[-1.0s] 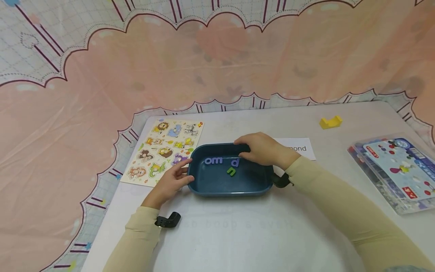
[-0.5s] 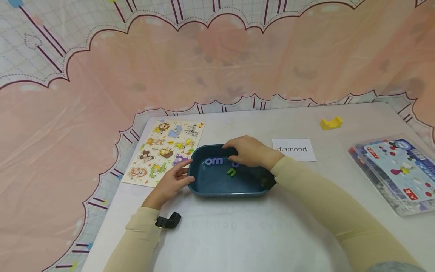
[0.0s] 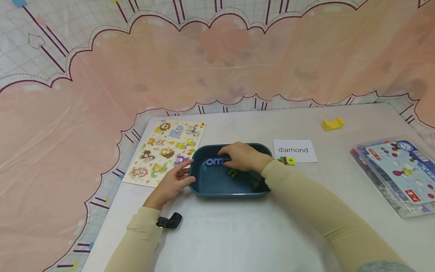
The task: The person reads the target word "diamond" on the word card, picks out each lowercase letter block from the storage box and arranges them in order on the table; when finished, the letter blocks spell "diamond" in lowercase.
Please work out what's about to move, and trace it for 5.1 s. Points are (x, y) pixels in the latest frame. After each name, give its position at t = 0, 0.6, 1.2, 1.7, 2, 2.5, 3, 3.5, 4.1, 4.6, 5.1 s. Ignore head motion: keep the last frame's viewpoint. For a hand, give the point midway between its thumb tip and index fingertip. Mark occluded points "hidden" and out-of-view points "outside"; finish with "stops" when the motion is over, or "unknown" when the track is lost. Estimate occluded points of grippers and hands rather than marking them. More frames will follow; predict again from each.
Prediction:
purple letter m block: (219, 161) (219, 161) (219, 164) (219, 166) (220, 167) (220, 166) (219, 166) (218, 161) (236, 149) (269, 143) (292, 152)
right hand: (217, 160) (215, 164) (217, 167) (217, 167) (216, 166) (215, 168) (215, 166) (215, 162) (234, 150) (268, 145) (290, 153)

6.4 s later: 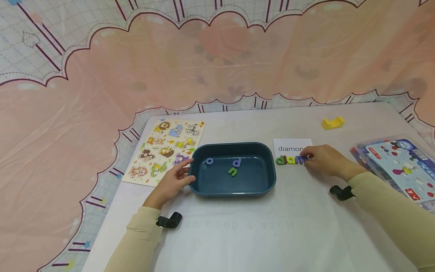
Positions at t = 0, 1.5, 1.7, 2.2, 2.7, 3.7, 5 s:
right hand: (297, 160) (294, 143) (286, 142) (266, 145) (251, 149) (221, 156) (206, 164)

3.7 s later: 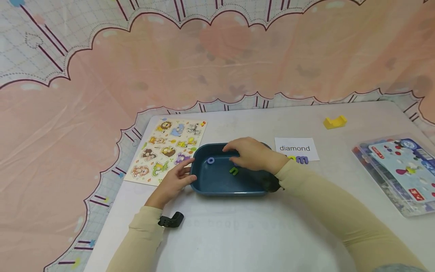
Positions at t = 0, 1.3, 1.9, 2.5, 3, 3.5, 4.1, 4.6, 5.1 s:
purple letter o block: (211, 160) (211, 160) (210, 161) (214, 165) (215, 168) (215, 168) (215, 169) (213, 165) (225, 156)
right hand: (222, 155) (207, 163) (208, 167) (208, 166) (208, 167) (208, 168) (208, 168) (207, 165) (220, 156)

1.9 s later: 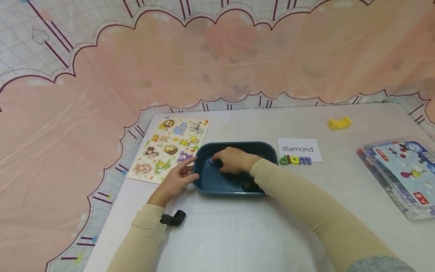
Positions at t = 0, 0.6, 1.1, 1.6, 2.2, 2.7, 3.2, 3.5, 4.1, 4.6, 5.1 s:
purple letter o block: (213, 160) (216, 164) (218, 167) (218, 167) (217, 168) (216, 164) (228, 156) (244, 151) (279, 145) (304, 152) (313, 157)
right hand: (211, 166) (211, 166) (210, 167) (211, 167) (211, 167) (210, 165) (223, 155) (240, 150) (275, 146) (299, 151) (308, 157)

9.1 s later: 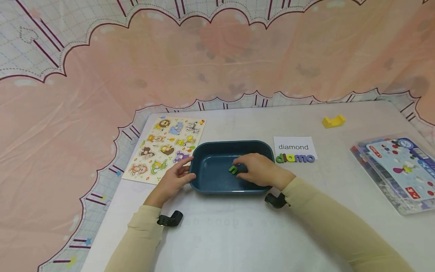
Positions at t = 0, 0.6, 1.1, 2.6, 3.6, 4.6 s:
green letter n block: (232, 169) (232, 170) (235, 171) (236, 172) (241, 163) (300, 151)
right hand: (231, 170) (228, 173) (229, 172) (230, 172) (236, 163) (295, 152)

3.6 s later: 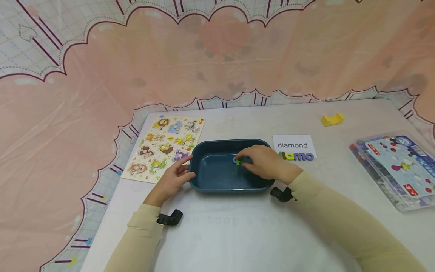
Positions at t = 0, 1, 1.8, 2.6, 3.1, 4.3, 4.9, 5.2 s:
green letter n block: (240, 162) (299, 150) (318, 154) stops
right hand: (236, 162) (294, 150) (314, 154) stops

